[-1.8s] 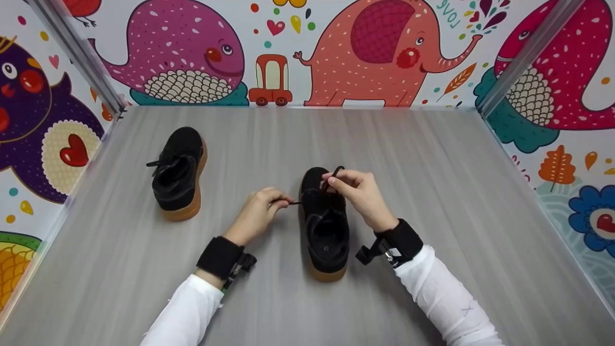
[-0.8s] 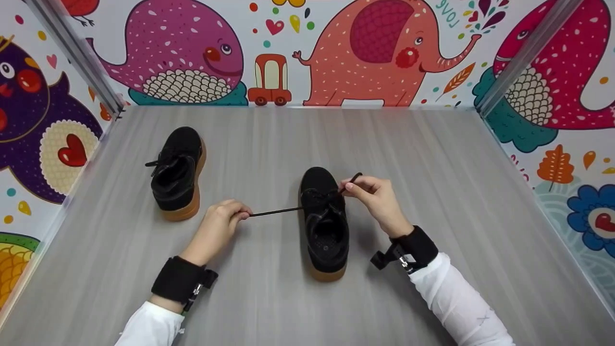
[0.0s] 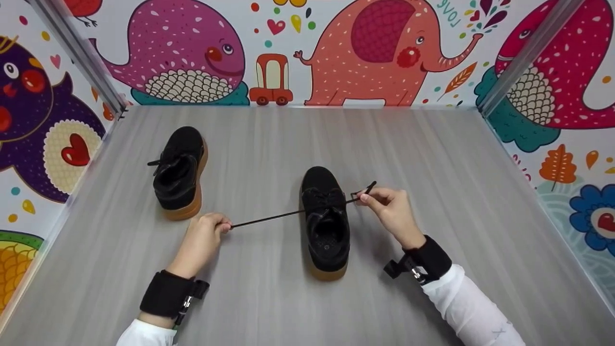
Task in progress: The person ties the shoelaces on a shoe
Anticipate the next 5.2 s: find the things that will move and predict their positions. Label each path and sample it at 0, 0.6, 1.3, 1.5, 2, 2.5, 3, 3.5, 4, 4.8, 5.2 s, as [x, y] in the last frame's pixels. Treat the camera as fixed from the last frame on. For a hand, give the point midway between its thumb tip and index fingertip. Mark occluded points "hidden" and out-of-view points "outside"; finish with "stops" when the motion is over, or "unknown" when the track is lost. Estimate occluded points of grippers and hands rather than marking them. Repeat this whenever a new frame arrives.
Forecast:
black shoelace: [321, 206] [321, 206] [322, 208] [322, 207] [324, 206] [325, 202] [326, 196] [331, 189] [329, 183] stops
left hand: [231, 231] [235, 234] [249, 247] [255, 237] [306, 214] [308, 213] [311, 202] [328, 199] [333, 197] [328, 187] [328, 185]
right hand: [358, 201] [358, 204] [351, 205] [350, 205] [345, 199] [340, 194] [337, 188] [329, 182] [323, 181] stops

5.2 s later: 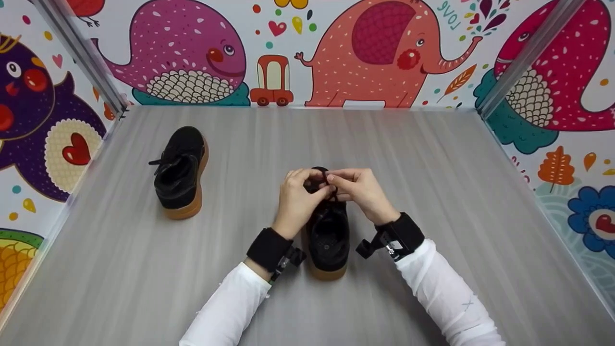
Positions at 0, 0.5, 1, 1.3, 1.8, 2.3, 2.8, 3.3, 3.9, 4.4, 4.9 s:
black shoelace: [328, 185] [326, 189] [328, 191] [327, 192] [326, 193] [317, 195] [313, 194] [315, 198] [317, 200] [321, 197] [323, 197]
left hand: [328, 185] [328, 190] [329, 191] [329, 191] [326, 189] [305, 185] [280, 194] [281, 207] [296, 202] [316, 198] [319, 195]
right hand: [325, 180] [326, 185] [325, 200] [323, 199] [326, 197] stops

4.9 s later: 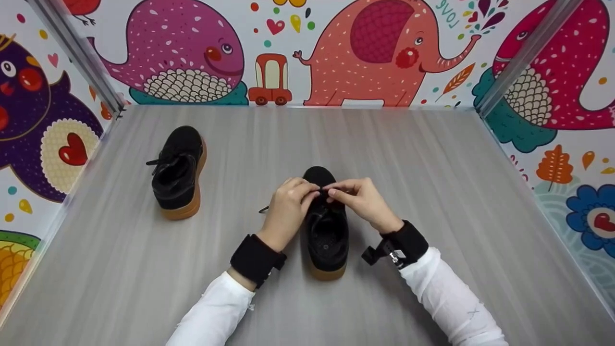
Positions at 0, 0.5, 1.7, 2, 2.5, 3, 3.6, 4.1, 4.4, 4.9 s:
left hand: [318, 195] [326, 190] [322, 183] [328, 187] [331, 193] [333, 195] [333, 199] stops

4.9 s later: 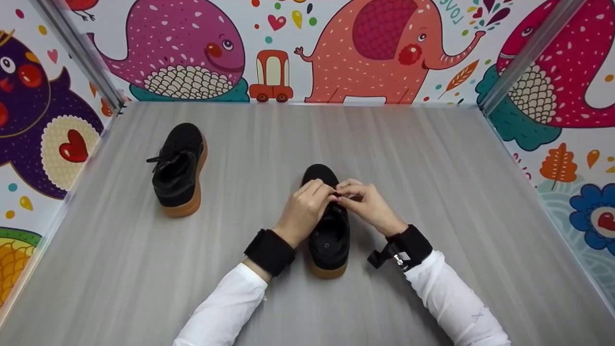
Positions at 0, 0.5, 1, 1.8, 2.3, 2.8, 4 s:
black shoelace: [335, 196] [335, 195] [334, 194] [330, 197] [328, 201] stops
left hand: [334, 198] [335, 198] [332, 197] [316, 204] [304, 211] stops
right hand: [333, 201] [336, 202] [335, 200] [346, 200] [353, 203] stops

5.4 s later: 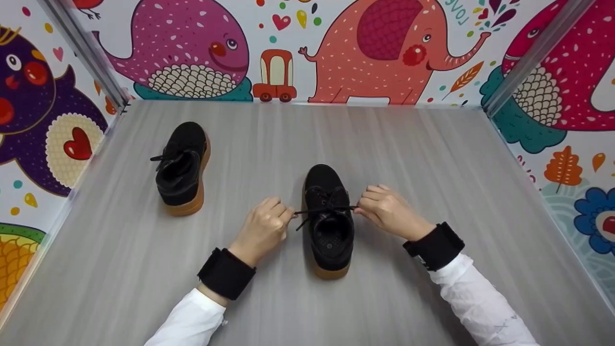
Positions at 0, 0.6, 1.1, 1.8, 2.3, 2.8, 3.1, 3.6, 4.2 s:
black sneaker with tan sole: [329, 221] [329, 221] [329, 221] [327, 221] [320, 217] [295, 199] [281, 186] [250, 164] hidden
black shoelace: [327, 210] [329, 207] [329, 207] [329, 206] [322, 202] [294, 182] [279, 170] [246, 147] hidden
left hand: [292, 215] [298, 230] [306, 233] [316, 222] [310, 222] [284, 203] [269, 191] [234, 171] unknown
right hand: [359, 215] [358, 213] [355, 217] [347, 217] [337, 213] [310, 193] [297, 180] [285, 181] unknown

